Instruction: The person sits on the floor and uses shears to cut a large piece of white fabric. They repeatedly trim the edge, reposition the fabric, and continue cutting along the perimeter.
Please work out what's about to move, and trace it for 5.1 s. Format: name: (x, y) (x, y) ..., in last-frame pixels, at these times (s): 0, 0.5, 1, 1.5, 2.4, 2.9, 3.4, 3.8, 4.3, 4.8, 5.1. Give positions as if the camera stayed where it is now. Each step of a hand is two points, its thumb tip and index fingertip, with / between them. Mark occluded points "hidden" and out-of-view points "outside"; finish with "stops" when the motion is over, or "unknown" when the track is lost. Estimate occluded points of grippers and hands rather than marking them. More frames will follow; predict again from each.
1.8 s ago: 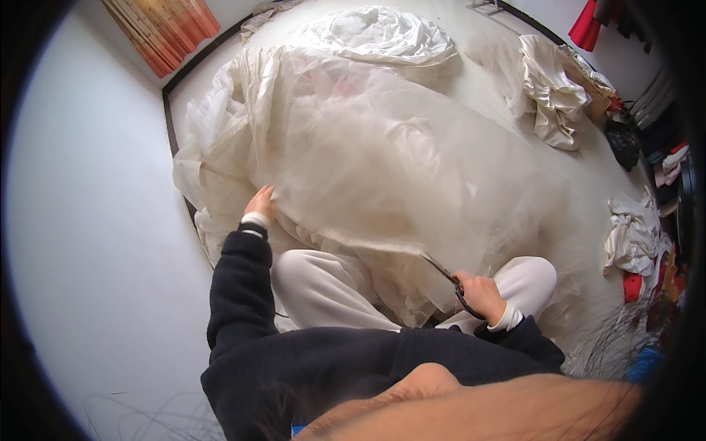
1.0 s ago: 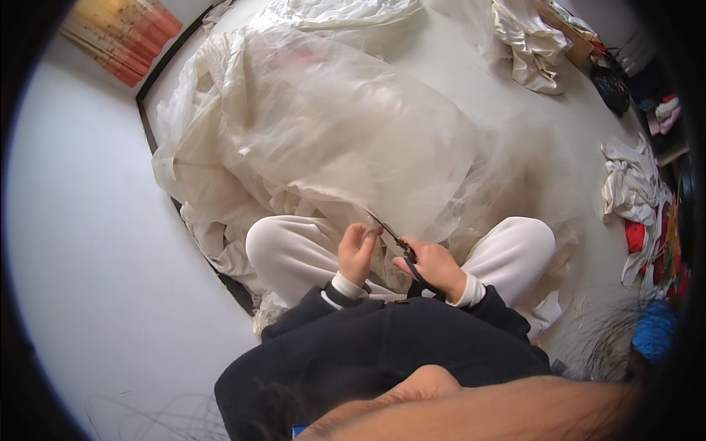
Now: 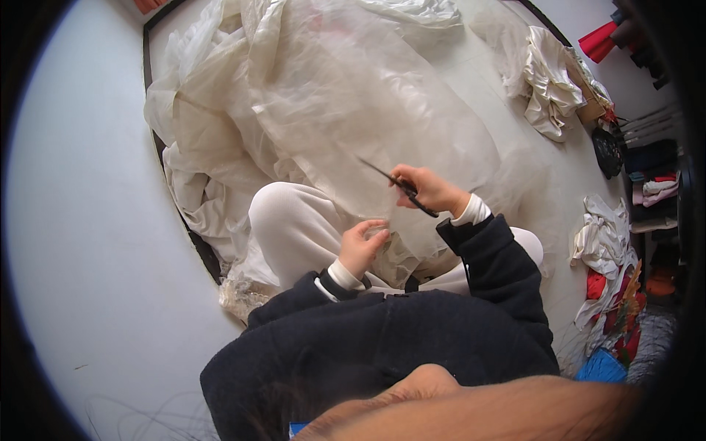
black shears: (400, 184) (367, 166) (371, 165) (413, 154) (506, 199) (448, 228) (448, 257) (446, 247) (442, 248) (427, 245) (437, 243)
large sheer white fabric: (370, 116) (364, 122) (364, 122) (362, 126) (373, 132) (373, 135) (374, 146) stops
left hand: (386, 232)/(385, 225) (387, 239)/(386, 238) (385, 240)/(387, 237) (385, 234)/(386, 232) (396, 223)/(398, 221) (405, 250)/(404, 241) (405, 264)/(407, 258) (411, 267)/(415, 243) (410, 268)/(420, 260) (408, 257)/(412, 255) (404, 247)/(406, 251)
right hand: (398, 204)/(391, 184) (369, 180)/(360, 161) (380, 166)/(371, 159) (415, 162)/(410, 152) (497, 217)/(489, 196) (429, 246)/(437, 230) (466, 272)/(437, 263) (430, 261)/(437, 246) (423, 258)/(435, 235) stops

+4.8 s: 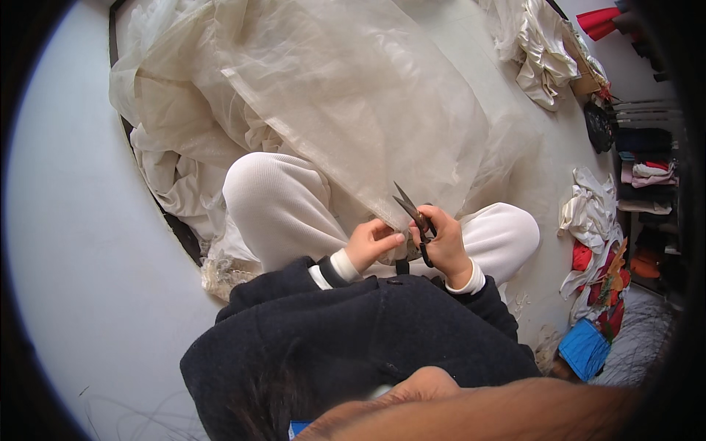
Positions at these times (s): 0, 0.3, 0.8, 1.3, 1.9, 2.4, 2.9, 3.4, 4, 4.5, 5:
black shears: (418, 220) (429, 218) (457, 227) (481, 205) (439, 183) (446, 185) (461, 194) (447, 231) (447, 252) (451, 277) (443, 282)
large sheer white fabric: (359, 110) (358, 110) (362, 83) (359, 91) (359, 91) (359, 92) (360, 91) (364, 102) (376, 106) (375, 113) (370, 118)
left hand: (398, 234)/(401, 231) (393, 222)/(395, 226) (426, 181)/(436, 181) (419, 194)/(422, 199) (422, 206)/(420, 202) (423, 205)/(420, 204) (406, 188)/(418, 197) (394, 221)/(400, 220) (392, 215)/(390, 219) (391, 232)/(394, 234) (393, 239)/(388, 249)
right hand: (413, 226)/(417, 211) (415, 231)/(421, 210) (496, 244)/(440, 231) (457, 217)/(464, 201) (430, 195)/(439, 174) (431, 195)/(440, 176) (443, 205)/(446, 187) (464, 248)/(433, 230) (470, 268)/(433, 257) (467, 294)/(445, 283) (463, 296)/(440, 291)

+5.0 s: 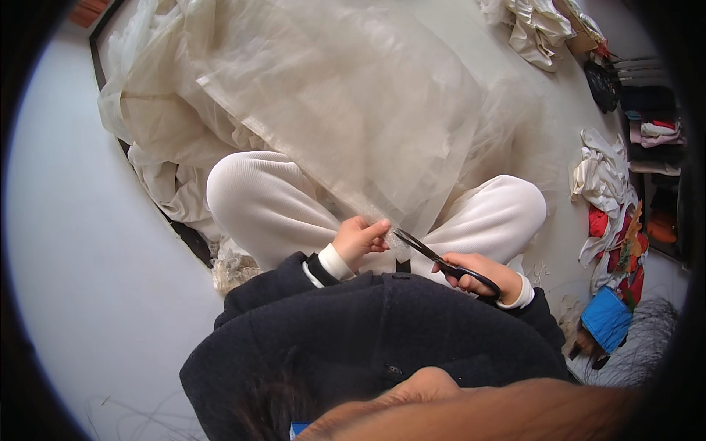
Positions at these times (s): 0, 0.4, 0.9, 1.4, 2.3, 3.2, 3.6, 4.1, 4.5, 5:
black shears: (441, 262) (429, 262) (417, 254) (418, 256) (415, 247) (418, 255) (420, 258) (416, 253) (416, 256) (417, 259)
right hand: (462, 277)/(441, 271) (446, 264)/(422, 270) (440, 262)/(413, 263) (436, 268)/(417, 265) (425, 266)/(416, 253) (436, 271)/(417, 265) (441, 272)/(419, 267) (436, 265)/(413, 263) (440, 274)/(416, 265) (441, 276)/(417, 268)

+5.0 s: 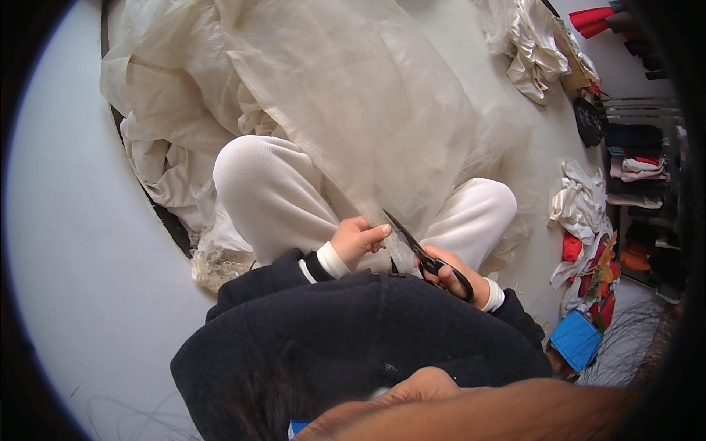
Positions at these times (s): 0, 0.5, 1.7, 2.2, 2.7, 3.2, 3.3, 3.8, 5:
black shears: (425, 257) (421, 255) (418, 253) (417, 253) (407, 241) (404, 234) (403, 233) (395, 227) (390, 225)
large sheer white fabric: (356, 97) (353, 98) (352, 97) (351, 98) (350, 95) (345, 92) stops
left hand: (387, 228)/(385, 232) (391, 231)/(385, 237) (393, 234)/(384, 243) (396, 242)/(386, 252) (400, 250)/(395, 256) (407, 257)/(409, 251) (406, 258)/(410, 249) (407, 257)/(409, 244) (365, 207)/(369, 219)
right hand: (452, 270)/(419, 268) (445, 265)/(414, 262) (436, 267)/(417, 261) (433, 264)/(415, 259) (421, 252)/(408, 246) (424, 243)/(405, 241) (421, 241)/(404, 241) (412, 231)/(395, 232) (425, 225)/(386, 232)

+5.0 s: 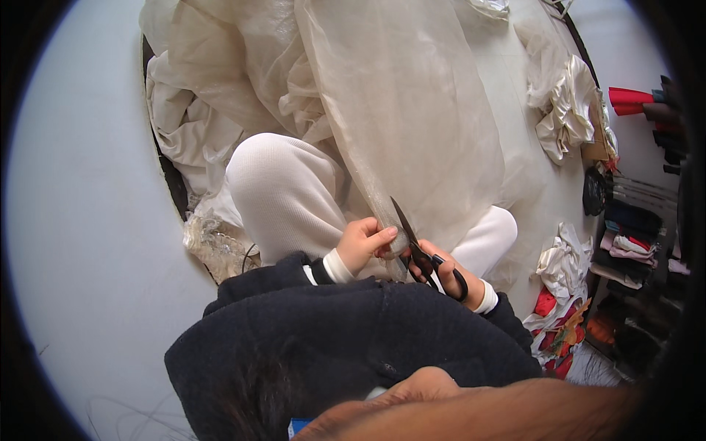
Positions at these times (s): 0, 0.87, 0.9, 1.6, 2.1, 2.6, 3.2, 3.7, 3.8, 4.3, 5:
left hand: (394, 227)/(392, 239) (397, 237)/(396, 240) (397, 236)/(396, 240) (391, 232)/(389, 239) (390, 234)/(389, 238) (389, 235)/(393, 239) (390, 237)/(392, 243) (393, 242)/(394, 247) (394, 243)/(395, 247) (392, 249)/(398, 255) (384, 239)/(385, 223)
right hand: (455, 265)/(406, 256) (461, 278)/(411, 267) (460, 279)/(411, 267) (461, 274)/(412, 268) (450, 273)/(407, 261) (445, 256)/(407, 259) (454, 265)/(408, 259) (452, 271)/(409, 265) (452, 266)/(409, 264) (441, 258)/(403, 263) (454, 272)/(407, 257)

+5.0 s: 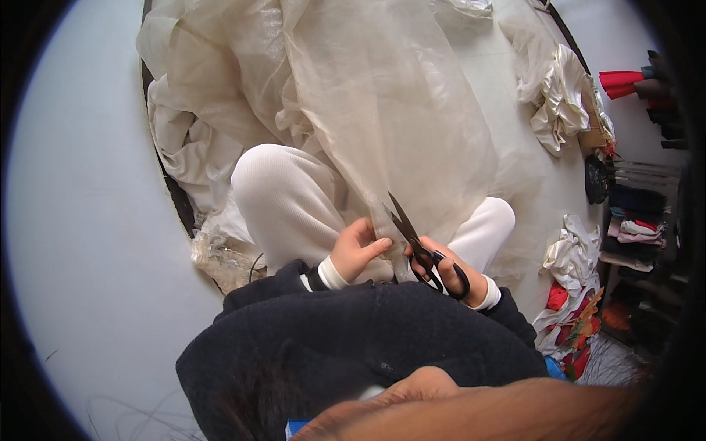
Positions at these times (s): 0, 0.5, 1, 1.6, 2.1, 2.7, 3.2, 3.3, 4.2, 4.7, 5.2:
black shears: (419, 248) (454, 230) (369, 172) (376, 157) (451, 154) (463, 209) (490, 211) (497, 208) (480, 228) (489, 233) (451, 223)
large sheer white fabric: (389, 108) (400, 107) (412, 98) (415, 94) (409, 92) (427, 101) (418, 100) (413, 94) (418, 101) (442, 106) (449, 120)
left hand: (385, 240)/(386, 225) (370, 221)/(364, 203) (361, 214)/(354, 199) (356, 226)/(352, 214) (384, 230)/(389, 222) (425, 255)/(435, 241) (434, 206)/(437, 191) (427, 207)/(434, 200) (437, 215)/(446, 226) (438, 185)/(447, 187) (424, 172)/(430, 165)
right hand: (453, 262)/(409, 255) (434, 257)/(439, 229) (372, 188)/(371, 167) (383, 166)/(375, 150) (433, 162)/(444, 143) (447, 220)/(450, 201) (482, 217)/(480, 203) (488, 214)/(485, 201) (484, 228)/(472, 239) (492, 234)/(486, 236) (450, 220)/(439, 217)

